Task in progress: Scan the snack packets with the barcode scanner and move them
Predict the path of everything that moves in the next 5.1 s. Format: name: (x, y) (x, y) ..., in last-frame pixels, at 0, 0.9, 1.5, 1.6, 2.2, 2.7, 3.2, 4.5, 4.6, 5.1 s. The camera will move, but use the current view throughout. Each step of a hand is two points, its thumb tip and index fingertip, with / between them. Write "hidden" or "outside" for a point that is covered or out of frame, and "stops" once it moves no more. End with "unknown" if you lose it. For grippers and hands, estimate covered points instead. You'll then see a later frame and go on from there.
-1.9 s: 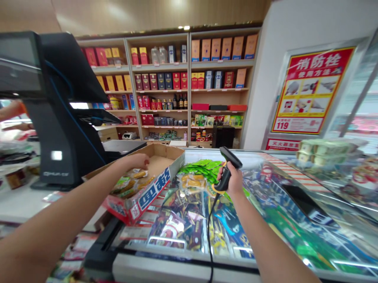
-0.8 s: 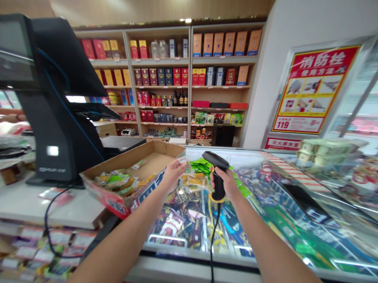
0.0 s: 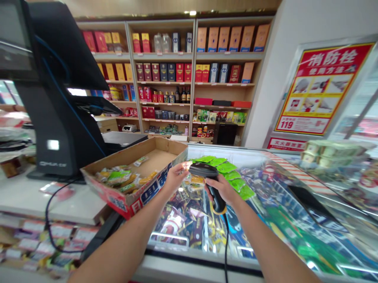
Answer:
black and yellow barcode scanner: (211, 183) (233, 167) (226, 171) (222, 174) (222, 174) (221, 175) (214, 183) (226, 173) (229, 171) (235, 167)
clear packet with yellow snack: (186, 166) (200, 168) (198, 170) (198, 170) (198, 170) (198, 170) hidden hidden hidden hidden
clear packet with yellow snack: (141, 161) (141, 161) (141, 161) (141, 161) (144, 160) (176, 148) (182, 169) (193, 175) (200, 177) (211, 195)
left hand: (191, 173)/(191, 166) (198, 168)/(200, 164) (162, 158)/(160, 157) (150, 155)/(147, 153) (154, 156)/(148, 155) (174, 151)/(175, 150) (186, 167)/(182, 162) (199, 178)/(191, 174) (201, 181)/(194, 176) (214, 204)/(210, 193)
right hand: (204, 179)/(207, 186) (234, 159)/(230, 163) (225, 162)/(220, 166) (220, 165)/(217, 169) (219, 166)/(215, 169) (217, 167)/(214, 170) (207, 179)/(208, 184) (223, 166)/(220, 169) (227, 164)/(223, 167) (237, 160)/(230, 163)

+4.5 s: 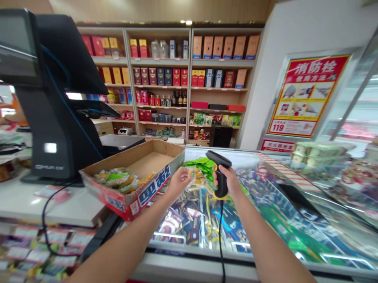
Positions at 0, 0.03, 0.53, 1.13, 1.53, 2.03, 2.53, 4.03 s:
black and yellow barcode scanner: (220, 172) (223, 171) (229, 167) (216, 175) (215, 176) (214, 178) (207, 182) (226, 168)
clear packet with yellow snack: (190, 175) (196, 177) (207, 194) (203, 197) stops
clear packet with yellow snack: hidden hidden hidden (124, 173) (147, 153) (183, 167) (182, 169) (201, 188)
left hand: (195, 178)/(188, 175) (197, 180)/(191, 177) (210, 202)/(206, 193) (114, 183)/(120, 177) (147, 163)/(141, 155) (191, 172)/(182, 166) (186, 175)/(179, 168) (203, 188)/(200, 186)
right hand: (218, 166)/(215, 169) (221, 164)/(218, 167) (230, 160)/(224, 163) (213, 169)/(210, 172) (212, 169)/(208, 172) (211, 171)/(208, 174) (200, 177)/(200, 182) (225, 161)/(221, 164)

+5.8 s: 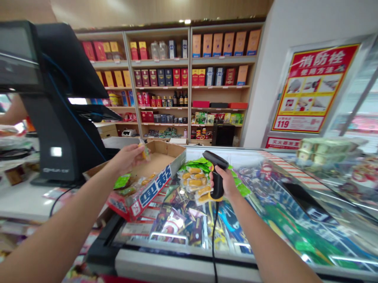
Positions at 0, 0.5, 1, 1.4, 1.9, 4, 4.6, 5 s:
black and yellow barcode scanner: (217, 173) (213, 178) (204, 185) (205, 184) (223, 170) (218, 172) (214, 177) (213, 179)
clear packet with yellow snack: (145, 152) (180, 172) (180, 172) (182, 171) (194, 175) hidden hidden hidden
green snack packet: (122, 182) (122, 182) (122, 182) (122, 182) (122, 182) hidden (186, 168) (183, 169)
left hand: (147, 148)/(147, 152) (184, 171)/(182, 169) (187, 178)/(182, 168) (187, 178)/(182, 168) (192, 177)/(193, 171) unknown
right hand: (215, 166)/(211, 169) (209, 170)/(207, 174) (198, 179)/(200, 188) (198, 178)/(200, 185) (221, 163)/(218, 167) (217, 164)/(213, 168) (208, 171)/(209, 177) (204, 176)/(209, 187)

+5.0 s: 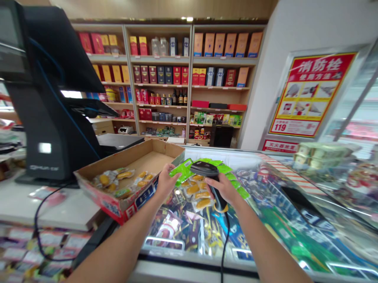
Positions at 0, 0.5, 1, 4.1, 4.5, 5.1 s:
black and yellow barcode scanner: (213, 182) (218, 177) (243, 167) (215, 182) (214, 182) (211, 188)
red and blue cardboard box: (133, 177) (133, 177) (133, 177) (127, 176) stops
green snack packet: (182, 171) (185, 170) (210, 155) (199, 164) (199, 164) hidden
clear packet with yellow snack: hidden hidden hidden hidden (162, 168) (178, 165)
left hand: (180, 173)/(175, 171) (182, 170)/(175, 169) (206, 156)/(200, 154) (163, 172)/(158, 171) (164, 169)/(160, 168) (184, 165)/(182, 165)
right hand: (203, 179)/(209, 190) (214, 167)/(213, 173) (245, 157)/(242, 163) (211, 177)/(210, 184) (210, 177)/(209, 184) (205, 181)/(204, 187)

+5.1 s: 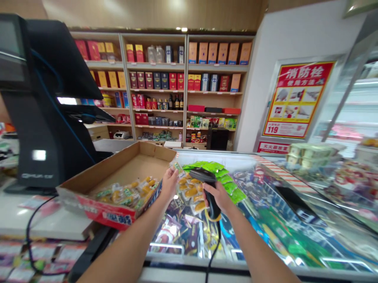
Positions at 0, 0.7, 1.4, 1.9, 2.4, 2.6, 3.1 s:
black and yellow barcode scanner: (209, 189) (205, 193) (220, 180) (222, 178) (219, 180) (218, 180) (211, 190)
clear packet with yellow snack: (176, 167) (177, 169) (189, 177) (184, 182) stops
clear packet with yellow snack: hidden hidden hidden hidden (149, 180) (156, 155) (176, 178)
left hand: (182, 168)/(180, 168) (180, 168)/(180, 167) (188, 179)/(185, 179) (166, 172)/(165, 173) (145, 177)/(143, 177) (152, 156)/(148, 158) (180, 173)/(179, 170)
right hand: (203, 183)/(202, 189) (197, 190)/(201, 200) (219, 172)/(214, 175) (224, 171)/(217, 174) (220, 173)/(215, 175) (219, 173)/(213, 176) (208, 181)/(203, 185)

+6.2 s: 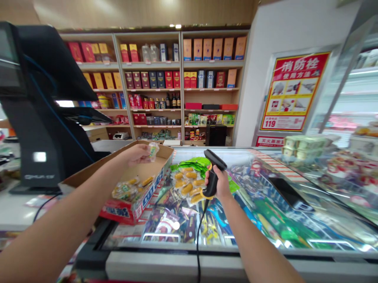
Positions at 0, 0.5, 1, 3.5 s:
black and yellow barcode scanner: (213, 172) (206, 179) (200, 183) (219, 170)
clear packet with yellow snack: (153, 150) (179, 168) (179, 169) hidden
left hand: (154, 156)/(154, 153) (182, 173)/(179, 161) (182, 176)/(180, 163) (138, 176)/(136, 170)
right hand: (213, 165)/(210, 168) (202, 173)/(200, 177) (195, 180)/(197, 186) (219, 163)/(217, 166)

